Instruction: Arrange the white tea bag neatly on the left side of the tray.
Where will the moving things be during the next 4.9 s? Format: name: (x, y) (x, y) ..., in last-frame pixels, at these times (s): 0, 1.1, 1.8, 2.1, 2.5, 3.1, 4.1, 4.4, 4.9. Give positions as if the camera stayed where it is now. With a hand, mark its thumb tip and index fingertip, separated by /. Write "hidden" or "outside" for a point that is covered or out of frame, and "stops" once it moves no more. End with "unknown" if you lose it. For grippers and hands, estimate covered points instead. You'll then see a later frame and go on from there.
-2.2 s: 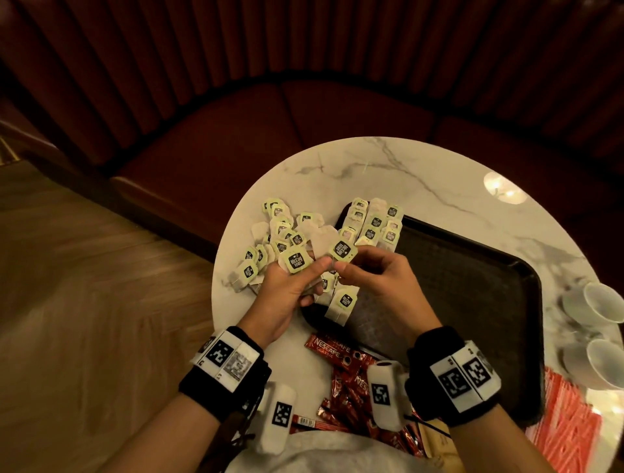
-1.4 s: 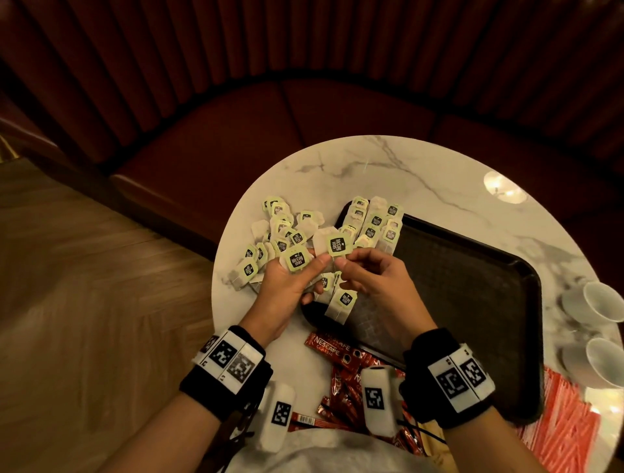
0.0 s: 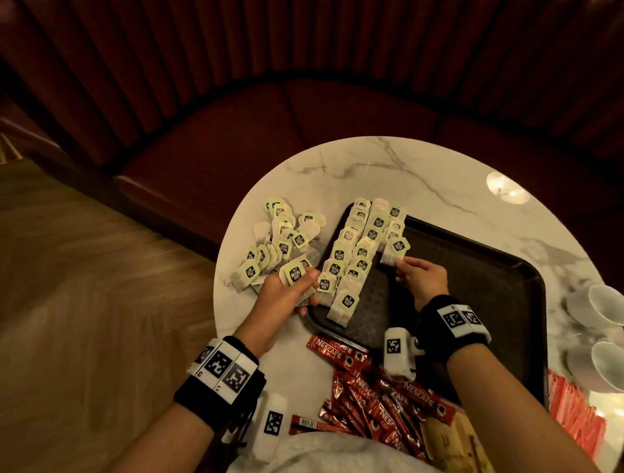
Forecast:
white tea bag with green tag: (295, 273) (317, 271) (350, 258) (390, 256) (383, 263) (382, 263) (385, 259) stops
white tea bag with green tag: hidden hidden (306, 273) (304, 273) (298, 274) (303, 283) (370, 268) (384, 278) (382, 279)
left hand: (314, 272)/(318, 275) (307, 246)/(338, 258) (336, 270)/(335, 257) (325, 267)/(326, 258) (316, 268)/(321, 265) (303, 260)/(321, 261) (343, 282)/(345, 256) (298, 283)/(304, 272) (245, 272)/(237, 240)
right hand: (395, 263)/(398, 260) (331, 278)/(329, 280) (354, 274)/(350, 270) (394, 271)/(388, 265) (384, 273)/(388, 272) (384, 259)/(390, 254) (376, 284)/(369, 274) (388, 288)/(387, 287) (339, 264)/(336, 259)

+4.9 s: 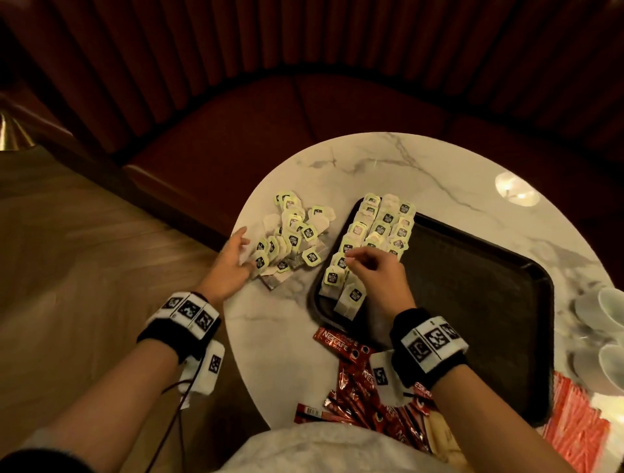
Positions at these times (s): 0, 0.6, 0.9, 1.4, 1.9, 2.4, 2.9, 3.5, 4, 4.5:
bunch of white tea bags: (263, 256) (278, 262) (289, 253) (312, 248) (317, 257) (320, 261) (315, 267) (312, 268) (329, 265) (324, 259)
white tea bag with green tag: hidden hidden hidden hidden (347, 249) (399, 254) (383, 291) (377, 289) hidden hidden
white tea bag with green tag: hidden hidden hidden hidden hidden hidden (314, 278) (312, 279) (335, 283) (356, 263)
left hand: (254, 263)/(247, 231) (279, 279)/(277, 257) (293, 264)/(277, 224) (330, 263)/(340, 244) (345, 270)/(347, 253) (343, 268)/(349, 264) (337, 275)/(339, 276) (335, 278)/(336, 276) (346, 261)/(352, 273) (349, 260)/(350, 259)
right hand: (348, 258)/(345, 253) (277, 277)/(283, 267) (296, 253)/(293, 255) (332, 254)/(328, 242) (363, 270)/(359, 252) (402, 272)/(397, 264) (388, 296)/(397, 293) (381, 298)/(390, 287) (358, 279)/(355, 273) (362, 278)/(364, 263)

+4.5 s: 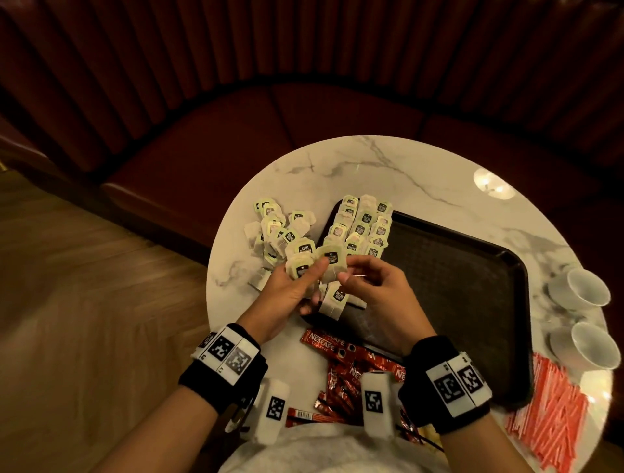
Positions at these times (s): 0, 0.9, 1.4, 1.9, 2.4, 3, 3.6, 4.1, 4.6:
bunch of white tea bags: (300, 259) (291, 261) (294, 263) (308, 260) (301, 258) (290, 262) (288, 262) (304, 260) (294, 259)
white tea bag with green tag: (331, 261) (357, 302) (357, 299) (357, 299) (357, 299) (357, 299) (357, 299) hidden hidden
white tea bag with green tag: (301, 270) (288, 272) (294, 275) (310, 275) (337, 267) (352, 313) (350, 314) (350, 316) (350, 319)
white tea bag with green tag: hidden hidden hidden hidden hidden hidden (293, 283) (315, 284) (321, 274)
left hand: (326, 259)/(329, 259) (307, 256)/(320, 265) (307, 254)/(323, 267) (325, 255)/(335, 262) (326, 262)/(326, 262) (316, 261)/(315, 262) (300, 248)/(314, 262) (306, 245)/(331, 264) (309, 254)/(321, 250)
right hand: (341, 276)/(342, 262) (361, 313)/(366, 309) (367, 290)/(365, 287) (330, 291)/(333, 277) (348, 279)/(344, 275) (358, 324)/(359, 325) (361, 309)/(363, 319) (323, 294)/(322, 294) (329, 286)/(327, 290)

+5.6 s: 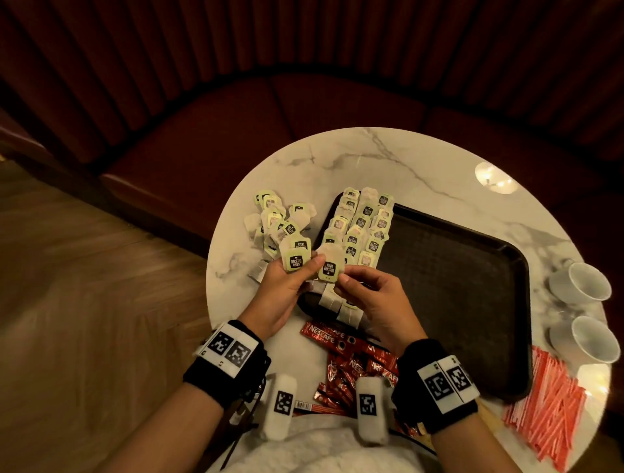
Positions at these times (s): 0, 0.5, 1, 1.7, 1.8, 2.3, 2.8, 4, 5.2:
bunch of white tea bags: (296, 254) (312, 281) (318, 281) (306, 259) hidden hidden hidden hidden hidden
white tea bag with green tag: (331, 264) (328, 300) stops
white tea bag with green tag: (295, 261) (308, 288) (314, 288) (319, 269) (324, 266) (312, 281) (313, 289) hidden hidden
white tea bag with green tag: hidden hidden hidden hidden (297, 258) (290, 271) (295, 278) (344, 253) (363, 263)
left hand: (322, 260)/(322, 251) (324, 301)/(319, 289) (332, 297)/(322, 289) (319, 252)/(335, 259) (317, 258)/(327, 255) (302, 282)/(305, 271) (308, 290)/(306, 276) (337, 262)/(344, 263) (348, 266)/(353, 261)
right hand: (341, 278)/(339, 270) (370, 279)/(367, 278) (365, 286)/(362, 286) (325, 286)/(325, 284) (333, 282)/(333, 278) (361, 273)/(362, 269) (358, 275)/(356, 271) (356, 272)/(355, 267) (361, 274)/(359, 255)

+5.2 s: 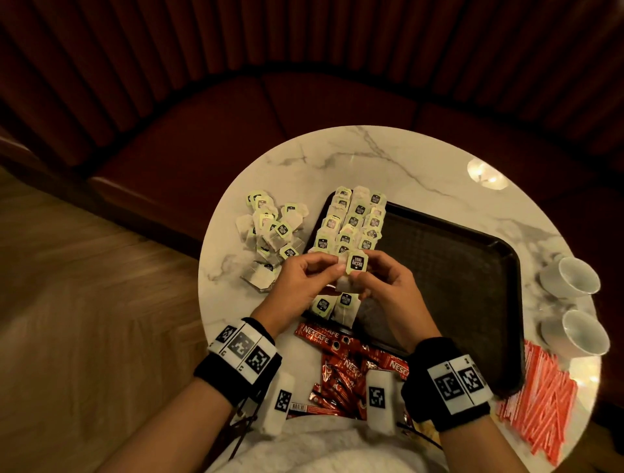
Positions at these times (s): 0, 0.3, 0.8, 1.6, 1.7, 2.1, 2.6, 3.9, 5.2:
white tea bag with green tag: (355, 263) (351, 263) (362, 247) (395, 212) stops
bunch of white tea bags: (271, 226) (271, 226) (271, 226) (271, 226) (271, 226) (271, 226) (267, 224) (250, 239) (254, 231)
left hand: (340, 267)/(345, 261) (335, 257)/(345, 252) (313, 247)/(326, 242) (261, 257)/(262, 251) (260, 258)/(258, 248) (274, 265)/(250, 250) (263, 252)/(245, 239) (268, 253)/(271, 244) (290, 231)/(280, 218)
right hand: (353, 274)/(351, 255) (352, 271)/(352, 256) (374, 268)/(371, 257) (401, 221)/(400, 221) (402, 219)/(402, 221) (330, 219)/(326, 213) (273, 238)/(261, 202) (256, 218)/(256, 217) (313, 237)/(315, 232)

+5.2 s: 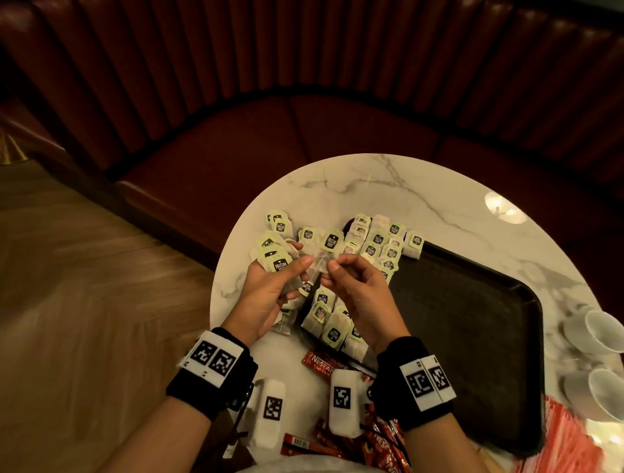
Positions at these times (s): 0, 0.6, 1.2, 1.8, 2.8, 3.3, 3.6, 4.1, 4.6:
bunch of white tea bags: (274, 256) (287, 259) (290, 258) (303, 265) (298, 263) (297, 259) stops
white tea bag with green tag: (330, 246) (334, 249) (332, 251) (341, 264) (335, 267) (339, 261) (333, 256) (338, 256) (331, 263)
left hand: (311, 260)/(301, 245) (316, 260)/(316, 259) (317, 257)/(320, 257) (323, 265)/(328, 262) (324, 268)/(325, 265) (325, 262)/(325, 258) (321, 258)/(321, 258) (329, 270)/(325, 251) (327, 260)/(325, 256)
right hand: (331, 267)/(334, 262) (324, 267)/(317, 254) (330, 266)/(334, 259) (349, 257)/(345, 250) (348, 258)/(345, 249) (322, 285)/(347, 252) (331, 283)/(334, 264) (357, 269)/(353, 256) (345, 280)/(344, 273)

